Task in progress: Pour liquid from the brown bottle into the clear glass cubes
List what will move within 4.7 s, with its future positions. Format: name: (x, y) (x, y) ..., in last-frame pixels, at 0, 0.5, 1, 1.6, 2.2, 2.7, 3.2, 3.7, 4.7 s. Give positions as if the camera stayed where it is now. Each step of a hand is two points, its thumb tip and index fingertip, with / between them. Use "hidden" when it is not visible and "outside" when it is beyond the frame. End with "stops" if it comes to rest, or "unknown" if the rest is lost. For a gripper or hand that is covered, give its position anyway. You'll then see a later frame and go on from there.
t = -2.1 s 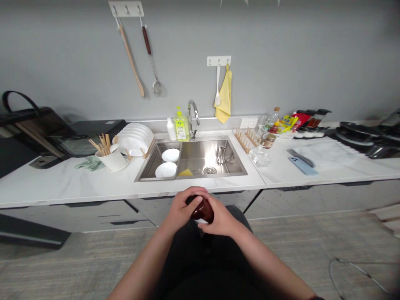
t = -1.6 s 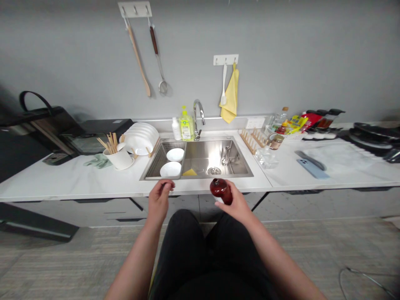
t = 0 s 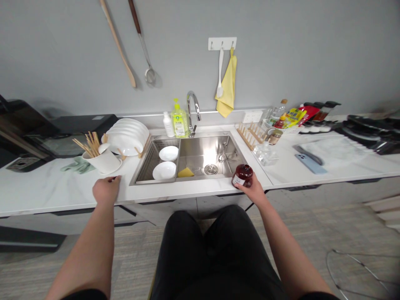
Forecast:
clear glass cube bottle: (269, 158) (269, 158) (271, 159) (245, 221) (214, 241) (223, 249) (225, 251) (225, 242) (222, 240)
translucent white pump top: hidden hidden hidden (243, 204) (210, 223) (217, 230) (220, 233) (210, 216) (205, 218)
right hand: (235, 184)/(243, 170) (273, 173)/(281, 172) (264, 161)/(277, 159) (243, 235)/(242, 203) (210, 257)/(211, 218) (219, 267)/(218, 223) (223, 271)/(220, 225) (221, 261)/(221, 222) (218, 257)/(219, 221)

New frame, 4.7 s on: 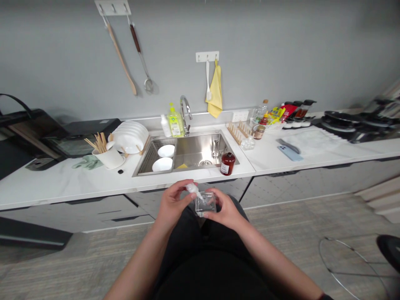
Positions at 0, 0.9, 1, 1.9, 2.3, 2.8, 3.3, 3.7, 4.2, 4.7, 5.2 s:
brown bottle with white label: (227, 164) (227, 164) (227, 164) (227, 164) (227, 164) (227, 164) (227, 163) (213, 144) (201, 142) stops
clear glass cube bottle: (206, 204) (199, 189) (198, 188) (198, 188) (195, 189) (190, 193) (183, 178) (181, 152) (187, 139) (188, 141) (188, 143)
translucent white pump top: (193, 189) (116, 183) (119, 183) (126, 176) (128, 174) stops
left hand: (197, 194)/(192, 183) (121, 182)/(116, 185) (121, 180)/(117, 183) (131, 173)/(125, 173) (194, 203)/(188, 181) (192, 201)/(186, 185) (185, 185)/(179, 172) (183, 156)/(178, 147) (188, 142)/(183, 135) (189, 144)/(185, 138) (189, 146)/(186, 138)
right hand: (202, 216)/(205, 193) (196, 198)/(199, 181) (196, 196)/(199, 180) (195, 196)/(199, 181) (194, 198)/(195, 180) (216, 184)/(220, 175) (220, 167)/(229, 156) (209, 150)/(212, 137) (200, 146)/(199, 138) (199, 149)/(198, 141) (200, 150)/(198, 140)

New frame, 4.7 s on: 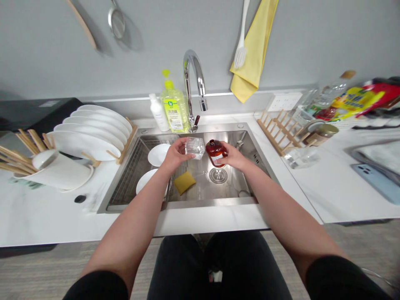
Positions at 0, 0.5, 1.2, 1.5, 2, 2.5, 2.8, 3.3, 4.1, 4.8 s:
right hand: (214, 163)/(212, 145) (214, 163)/(211, 145) (215, 166)/(211, 149) (216, 166)/(211, 150) (216, 168)/(210, 152) stops

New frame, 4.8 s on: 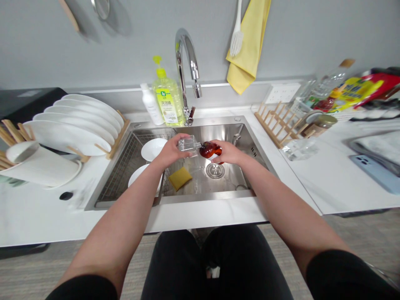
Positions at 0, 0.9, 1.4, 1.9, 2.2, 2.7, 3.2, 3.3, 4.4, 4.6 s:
left hand: (192, 155)/(190, 138) (193, 156)/(191, 139) (193, 156)/(191, 138) (193, 155)/(191, 137) (193, 155)/(191, 137) (193, 155)/(189, 134) (193, 154)/(187, 132) (193, 154)/(187, 132) (193, 153)/(182, 133) (193, 153)/(179, 135)

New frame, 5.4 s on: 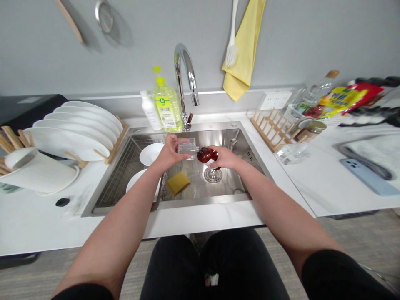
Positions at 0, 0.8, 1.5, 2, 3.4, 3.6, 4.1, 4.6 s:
left hand: (191, 156)/(176, 142) (191, 157)/(176, 141) (192, 156)/(177, 140) (192, 155)/(178, 139) (193, 154)/(180, 138) (194, 155)/(181, 138) (195, 155)/(182, 137) (194, 155)/(185, 136)

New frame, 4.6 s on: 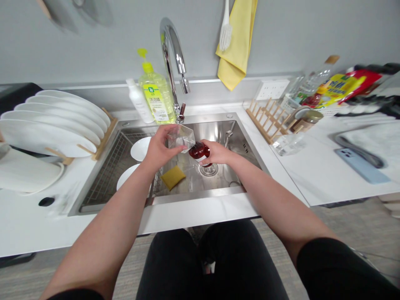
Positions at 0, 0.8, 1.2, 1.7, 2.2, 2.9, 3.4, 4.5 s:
clear glass cube bottle: (182, 137) (182, 136) (182, 134) (185, 131) (188, 128) (192, 124) (194, 123) (194, 122)
left hand: (187, 149)/(177, 128) (186, 147)/(175, 126) (187, 145)/(177, 122) (189, 141)/(181, 118) (192, 138)/(184, 115) (196, 136)/(191, 112) (197, 135)/(193, 110) (199, 136)/(197, 112)

